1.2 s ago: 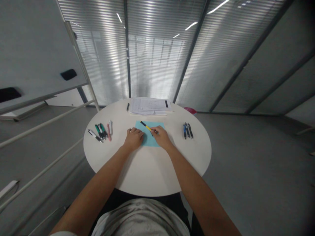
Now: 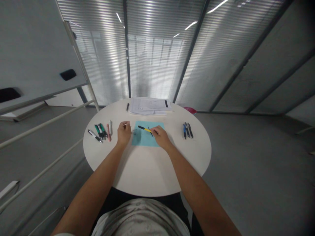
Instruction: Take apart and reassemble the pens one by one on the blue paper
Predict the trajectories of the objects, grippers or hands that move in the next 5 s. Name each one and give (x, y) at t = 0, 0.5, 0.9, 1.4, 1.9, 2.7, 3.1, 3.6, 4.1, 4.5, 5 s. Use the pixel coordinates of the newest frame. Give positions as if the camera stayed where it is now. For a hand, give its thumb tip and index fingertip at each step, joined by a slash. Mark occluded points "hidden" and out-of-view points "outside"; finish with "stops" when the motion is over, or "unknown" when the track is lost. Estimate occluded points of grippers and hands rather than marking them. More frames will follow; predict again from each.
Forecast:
yellow pen barrel with black grip: (147, 130) (146, 131) (146, 131) (145, 129) (145, 129) (146, 129) (145, 129) (145, 130) (149, 125) (153, 127) (152, 133)
small white pen click mechanism: (125, 125) (135, 129) (138, 129) (136, 127) (136, 126) (137, 127) hidden hidden hidden hidden hidden
left hand: (129, 124)/(130, 123) (135, 125)/(135, 124) (136, 124)/(136, 126) (137, 125)/(136, 127) (137, 125)/(136, 127) (138, 126)/(135, 127) (136, 124)/(137, 126) (138, 126)/(138, 121) (134, 125)/(136, 124) (134, 127)/(137, 127) (131, 127)/(134, 127)

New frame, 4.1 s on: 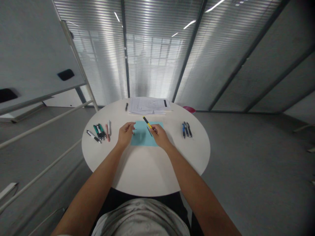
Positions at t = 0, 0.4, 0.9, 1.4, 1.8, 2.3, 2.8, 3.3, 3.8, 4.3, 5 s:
yellow pen barrel with black grip: (149, 125) (153, 126) (152, 132) (150, 136) (150, 136) (151, 132) (148, 136) (150, 128) (146, 132) stops
thin black ink refill: (149, 131) (149, 131) (149, 131) (147, 132) (148, 132) (145, 126) (141, 127) (130, 122) (131, 122) (131, 122) (136, 122)
left hand: (133, 125)/(136, 124) (133, 127)/(136, 127) (131, 127)/(133, 127) (131, 127)/(133, 127) (131, 127)/(134, 127) (135, 127)/(137, 126) (144, 132)/(144, 133) (135, 123)/(133, 125) (135, 122)/(132, 124) (134, 122)/(132, 124) (140, 127)/(140, 127)
right hand: (150, 129)/(149, 128) (155, 130)/(154, 129) (152, 134)/(153, 135) (154, 135)/(154, 135) (156, 135)/(155, 135) (152, 132)/(150, 131) (149, 135)/(146, 134) (149, 130)/(150, 130) (146, 134)/(147, 136) stops

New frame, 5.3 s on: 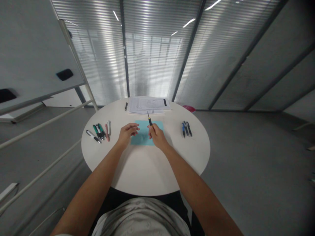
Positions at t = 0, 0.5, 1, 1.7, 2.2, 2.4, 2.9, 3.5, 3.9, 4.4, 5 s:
yellow pen barrel with black grip: (152, 127) (152, 127) (151, 127) (150, 128) (150, 129) (149, 130) (148, 131) stops
thin black ink refill: (149, 117) (150, 118) (146, 120) (144, 120) (144, 123) (143, 124) (141, 125) hidden hidden hidden hidden
small pen spring: hidden hidden hidden (132, 132) (131, 128) (131, 126) (138, 126) (139, 127) (138, 126) (139, 127) (139, 129)
left hand: (137, 128)/(138, 126) (126, 126)/(129, 125) (130, 131)/(133, 129) (132, 132)/(132, 132) (131, 127)/(131, 126) (131, 126)/(132, 125) (136, 126)/(137, 126) (136, 125)/(136, 125) (135, 126)/(135, 125) (135, 126)/(136, 125) (139, 129)/(139, 128)
right hand: (150, 127)/(148, 129) (150, 127)/(150, 127) (150, 129)/(149, 129) (149, 130)/(149, 130) (149, 131)/(148, 131) (148, 132)/(148, 133) (147, 133)/(146, 134) stops

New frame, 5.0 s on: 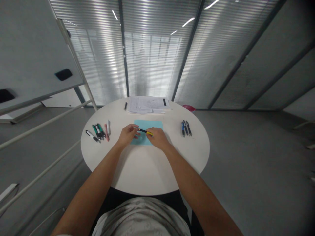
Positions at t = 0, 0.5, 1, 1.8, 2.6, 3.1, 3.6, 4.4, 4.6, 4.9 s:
yellow pen barrel with black grip: (147, 132) (147, 131) (152, 126) (150, 128) (151, 126) (151, 128) (149, 130) stops
silver pen tip cone: hidden hidden hidden (133, 133) (132, 131) (137, 125) stops
left hand: (139, 129)/(138, 128) (141, 130)/(140, 126) (134, 130)/(136, 127) (133, 135)/(133, 130) (134, 132)/(134, 131) (138, 127)/(138, 125) (137, 125)/(137, 125) (137, 125)/(137, 125) (138, 126)/(138, 125) (139, 127)/(139, 126)
right hand: (147, 134)/(146, 132) (146, 133)/(145, 133) (150, 126)/(150, 125) (147, 129)/(147, 128) (149, 126)/(148, 126) (149, 129)/(148, 128) (149, 131)/(147, 130) stops

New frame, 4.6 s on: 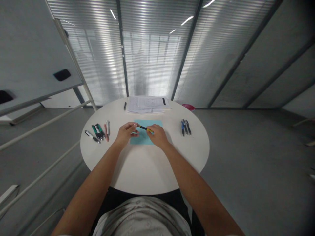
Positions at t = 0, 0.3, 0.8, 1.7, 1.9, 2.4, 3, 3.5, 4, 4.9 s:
yellow pen barrel with black grip: (147, 129) (147, 129) (147, 129) (147, 129) (147, 129) (147, 129) (143, 132) (142, 133) (144, 131) (145, 131)
right hand: (148, 131)/(146, 129) (148, 131)/(146, 129) (148, 131)/(146, 129) (147, 130)/(145, 128) (148, 130)/(145, 128) (147, 131)/(145, 128) (144, 132)/(140, 135) (142, 134)/(141, 136) (145, 133)/(143, 134) (144, 133)/(143, 132)

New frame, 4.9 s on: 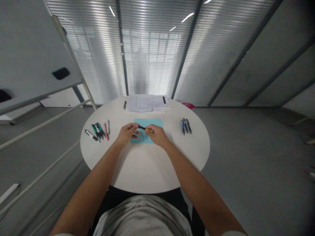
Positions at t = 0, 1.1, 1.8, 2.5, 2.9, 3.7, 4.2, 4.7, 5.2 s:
yellow pen barrel with black grip: (146, 129) (145, 131) (147, 131) (146, 130) (146, 130) (143, 128) (142, 124) (163, 125) (168, 129)
silver pen tip cone: (137, 125) (139, 126) (139, 127) (139, 126) (138, 126) (135, 122) (133, 121) (154, 131) (158, 137)
left hand: (139, 126)/(139, 126) (139, 127)/(141, 126) (140, 127)/(142, 126) (140, 126)/(142, 126) (140, 126)/(142, 126) (137, 123)/(138, 122) (133, 121)/(135, 121) (133, 126)/(133, 124) (131, 129)/(134, 129)
right hand: (145, 131)/(144, 130) (146, 131)/(146, 133) (144, 132)/(146, 130) (145, 130)/(144, 133) (145, 130)/(144, 132) (144, 132)/(144, 130) (148, 127)/(147, 124) (172, 115)/(169, 122) (179, 115)/(175, 125)

